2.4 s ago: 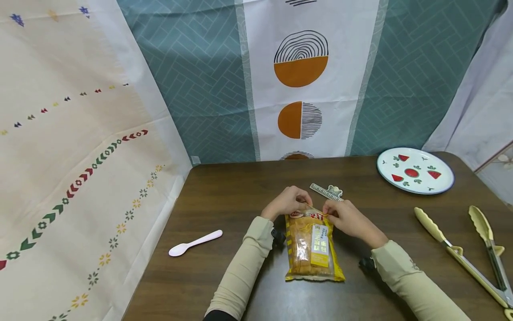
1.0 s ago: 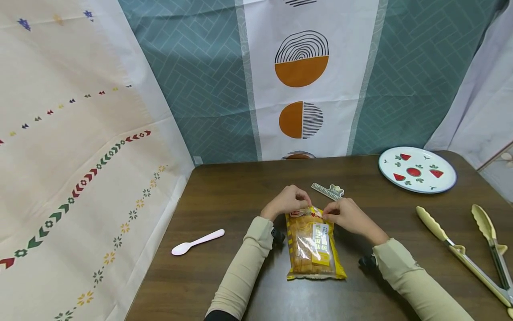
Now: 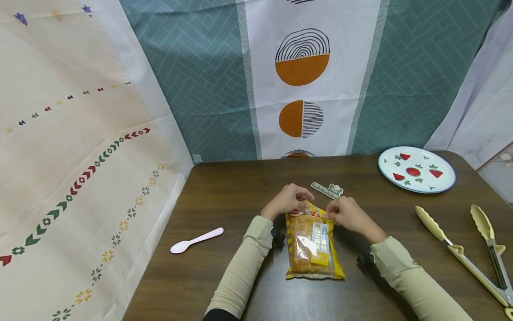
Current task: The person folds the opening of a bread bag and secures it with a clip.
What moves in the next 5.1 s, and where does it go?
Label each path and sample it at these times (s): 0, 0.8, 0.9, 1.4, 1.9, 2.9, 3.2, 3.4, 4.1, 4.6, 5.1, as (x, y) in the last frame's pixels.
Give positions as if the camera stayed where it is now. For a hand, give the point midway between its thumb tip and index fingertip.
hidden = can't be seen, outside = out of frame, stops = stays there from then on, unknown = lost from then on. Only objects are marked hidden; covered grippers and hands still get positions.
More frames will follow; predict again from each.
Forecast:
piano-key patterned bag clip: (332, 192) (332, 192) (332, 192) (332, 192) (332, 194) (332, 195) (332, 195) (333, 195) (340, 199) (341, 209) (337, 210)
right hand: (324, 216) (325, 217) (325, 216) (325, 205) (332, 188) (335, 190) (333, 191) (335, 190) (342, 197) (343, 205) (339, 206)

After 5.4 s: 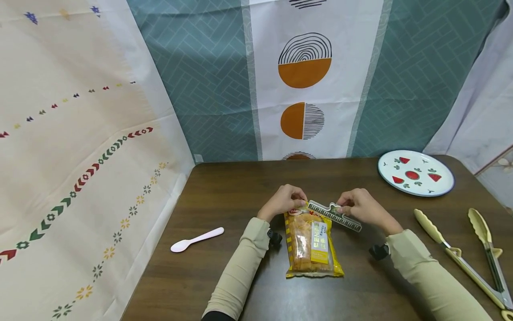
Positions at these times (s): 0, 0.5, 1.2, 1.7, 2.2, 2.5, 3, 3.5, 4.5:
piano-key patterned bag clip: (334, 214) (330, 216) (330, 216) (331, 216) (332, 216) (332, 217) (334, 218) (328, 213) (320, 208)
left hand: (304, 203) (304, 203) (305, 204) (303, 204) (293, 202) (294, 202) stops
right hand: (336, 210) (333, 212) (330, 212) (332, 213) (332, 213) (332, 213) (334, 214) (329, 209) (321, 203)

